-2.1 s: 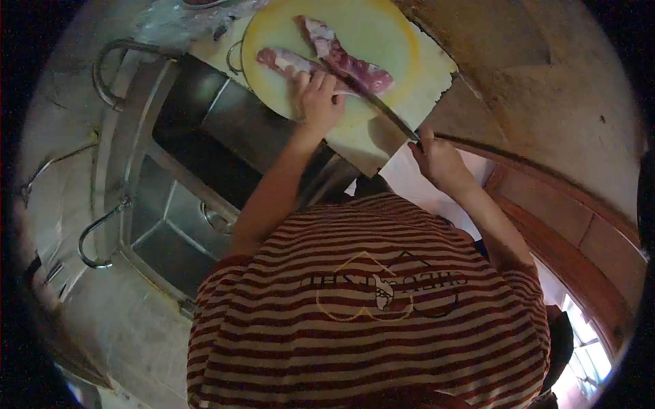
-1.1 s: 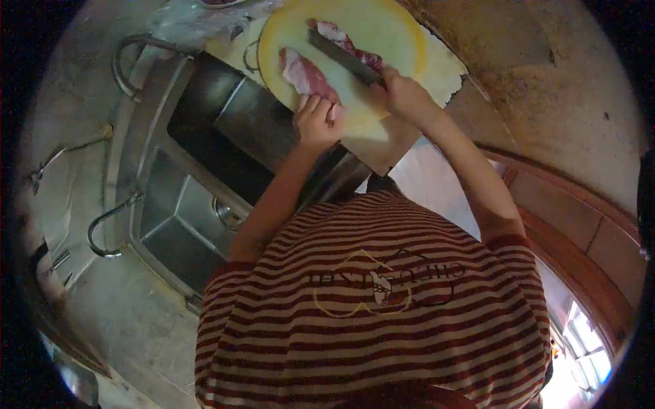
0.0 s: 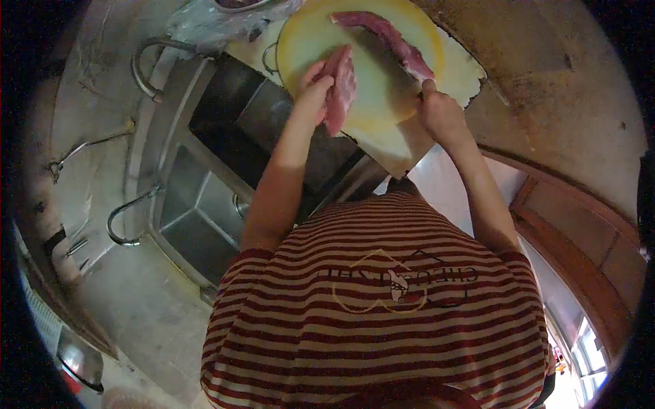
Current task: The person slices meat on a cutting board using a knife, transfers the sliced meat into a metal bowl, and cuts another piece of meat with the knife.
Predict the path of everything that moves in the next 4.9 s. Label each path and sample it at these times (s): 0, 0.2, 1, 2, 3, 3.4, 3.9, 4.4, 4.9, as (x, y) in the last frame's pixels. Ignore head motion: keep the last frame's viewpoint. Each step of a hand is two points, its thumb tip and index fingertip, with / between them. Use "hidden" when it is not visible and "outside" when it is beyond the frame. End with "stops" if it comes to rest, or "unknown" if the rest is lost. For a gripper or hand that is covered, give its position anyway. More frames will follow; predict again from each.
kitchen cleaver: (411, 79) (409, 77) (402, 74) (405, 88) (379, 91) (376, 91) (357, 73) (344, 65) (344, 67)
thick pink piece of pork: (341, 88) (341, 79) (340, 71) (362, 92) (362, 87) (359, 90) (357, 90) stops
left hand: (333, 80)/(331, 63) (329, 74)/(329, 57) (356, 83)/(373, 68) (349, 88)/(357, 65) (352, 92)/(355, 74) (348, 92)/(349, 76) stops
right hand: (417, 97)/(430, 91) (416, 96)/(428, 90) (415, 106)/(426, 109) (420, 127)/(431, 124) (397, 131)/(408, 124) (396, 129)/(407, 122) (378, 107)/(390, 101) (369, 95)/(375, 85) (364, 95)/(374, 86)

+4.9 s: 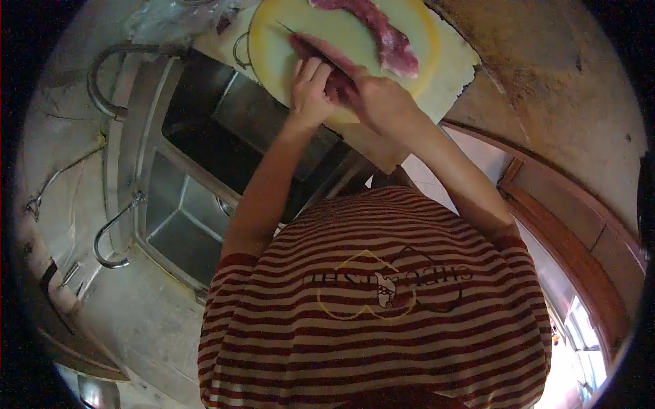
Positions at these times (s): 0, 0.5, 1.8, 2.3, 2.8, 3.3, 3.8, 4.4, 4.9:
kitchen cleaver: (325, 58) (325, 56) (363, 27) (324, 64) (290, 35) (369, 69) (353, 107) (320, 71) (380, 72)
thick pink piece of pork: (337, 80) (335, 76) (335, 75) (328, 78) (342, 93) (328, 86) (328, 86) (318, 82) (323, 87)
flat pink strip of pork: hidden hidden hidden hidden hidden (334, 59) (334, 59) (334, 59) (345, 67)
left hand: (329, 83)/(332, 69) (323, 61)/(304, 51) (314, 61)/(299, 56) (319, 65)/(314, 66) (331, 70)/(325, 72) (304, 72)/(293, 73) (345, 112)/(337, 92) (346, 111)/(337, 98) (338, 109)/(334, 96)
right hand: (350, 89)/(360, 78) (349, 89)/(364, 80) (379, 55)/(389, 44) (345, 98)/(355, 80) (307, 57)/(317, 44) (393, 113)/(405, 98) (376, 149)/(390, 141) (351, 112)/(355, 91) (405, 116)/(418, 106)

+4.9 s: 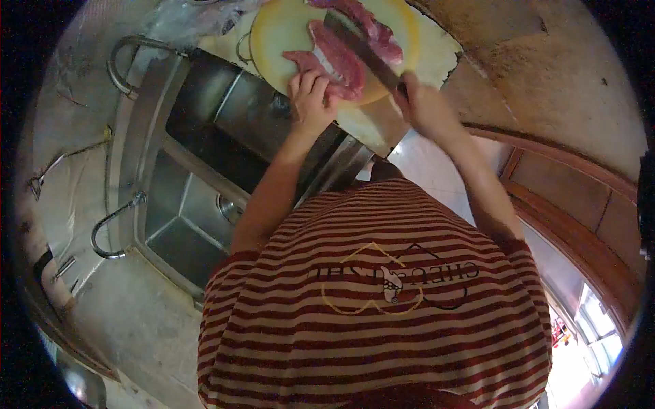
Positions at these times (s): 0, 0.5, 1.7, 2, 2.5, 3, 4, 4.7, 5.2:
kitchen cleaver: (368, 55) (320, 62) (377, 67) (383, 72) (316, 53) (338, 12) (399, 59) (319, 63) (283, 43)
long dark red strip of pork: (364, 17) (364, 17) (364, 17) (364, 17) (364, 17) (355, 6) (366, 17) stops
flat pink strip of pork: (337, 53) (334, 47) (325, 41) (326, 43) (326, 43) (358, 48) (358, 24) (353, 32) (353, 32)
left hand: (333, 94)/(328, 82) (332, 90)/(329, 80) (344, 98)/(343, 89) (345, 96)/(342, 92) (345, 94)/(343, 89) (330, 95)/(327, 85) (304, 80)/(303, 68) (305, 68)/(302, 54) (305, 68)/(302, 60)
right hand: (393, 92)/(405, 83) (352, 90)/(360, 81) (402, 93)/(414, 88) (410, 109)/(423, 102) (340, 79)/(350, 65) (359, 34)/(363, 15) (421, 91)/(430, 85) (365, 88)/(366, 80) (314, 61)/(315, 51)

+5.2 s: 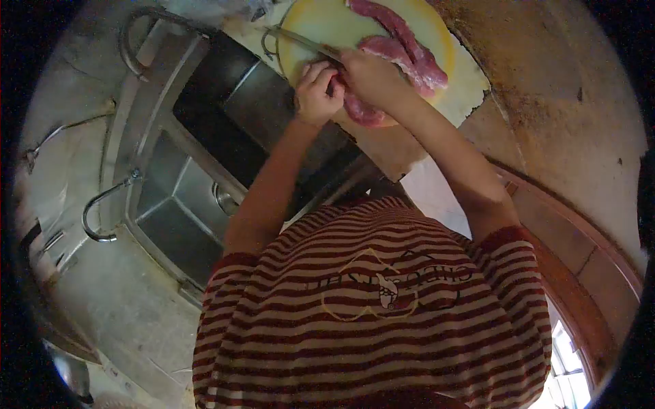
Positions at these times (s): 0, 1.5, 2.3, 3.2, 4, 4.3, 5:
kitchen cleaver: (317, 47) (345, 71) (365, 82) (380, 60) (369, 73) (366, 74) (386, 78)
thick pink piece of pork: (347, 96) (349, 96) (349, 94) (350, 94) (358, 91) (357, 93) (359, 87)
left hand: (335, 80)/(334, 71) (334, 80)/(333, 72) (333, 79)/(332, 74) (331, 75)/(326, 64) (352, 69)/(349, 63) (349, 72)/(344, 66) (349, 70)/(349, 59)
right hand: (346, 74)/(348, 63) (385, 103)/(382, 90) (405, 117)/(407, 108) (403, 96)/(407, 84) (396, 111)/(404, 102) (397, 114)/(403, 102) (414, 115)/(419, 104)

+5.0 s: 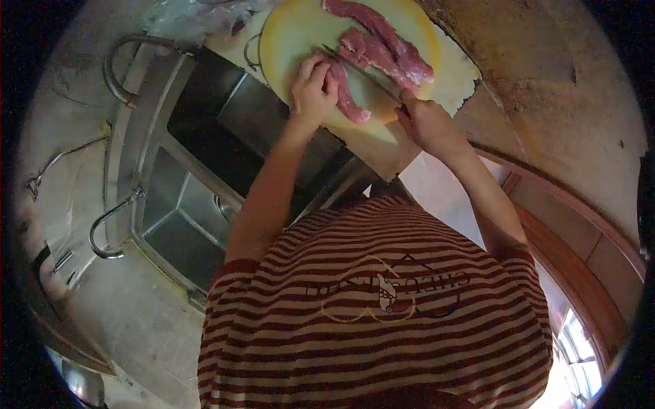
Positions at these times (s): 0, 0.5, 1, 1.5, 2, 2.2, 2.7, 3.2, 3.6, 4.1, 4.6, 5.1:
kitchen cleaver: (368, 78) (297, 44) (359, 75) (304, 48) (362, 66) (363, 68) (356, 91) (321, 64) (304, 42) (353, 84) (290, 48) (357, 83)
left hand: (330, 74)/(329, 63) (328, 73)/(325, 65) (329, 76)/(328, 66) (328, 77)/(327, 66) (362, 117)/(363, 105) (340, 121)/(345, 109) (338, 82)/(334, 72) (335, 82)/(331, 70) (333, 80)/(328, 71) (332, 84)/(328, 73) stops
right hand: (401, 114)/(406, 102) (336, 68)/(334, 58) (398, 113)/(398, 92) (336, 70)/(336, 55) (392, 99)/(398, 83) (390, 97)/(397, 79) (387, 119)/(390, 104) (367, 93)/(363, 80) (338, 58)/(330, 43) (394, 112)/(388, 91) (334, 67)/(321, 50) (387, 105)/(384, 86)

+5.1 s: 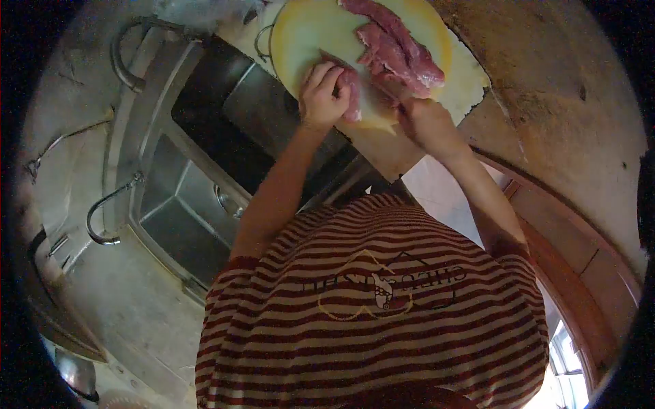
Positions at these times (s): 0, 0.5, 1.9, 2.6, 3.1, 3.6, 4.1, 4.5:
kitchen cleaver: (368, 82) (364, 75) (316, 50) (368, 88) (331, 50) (362, 90) (335, 35) (368, 91)
right hand: (397, 106)/(395, 87) (393, 117)/(395, 92) (360, 83)/(348, 60) (408, 125)/(400, 98) (363, 79)/(360, 65) (402, 122)/(393, 92) (366, 67)/(367, 51) (410, 129)/(402, 105)

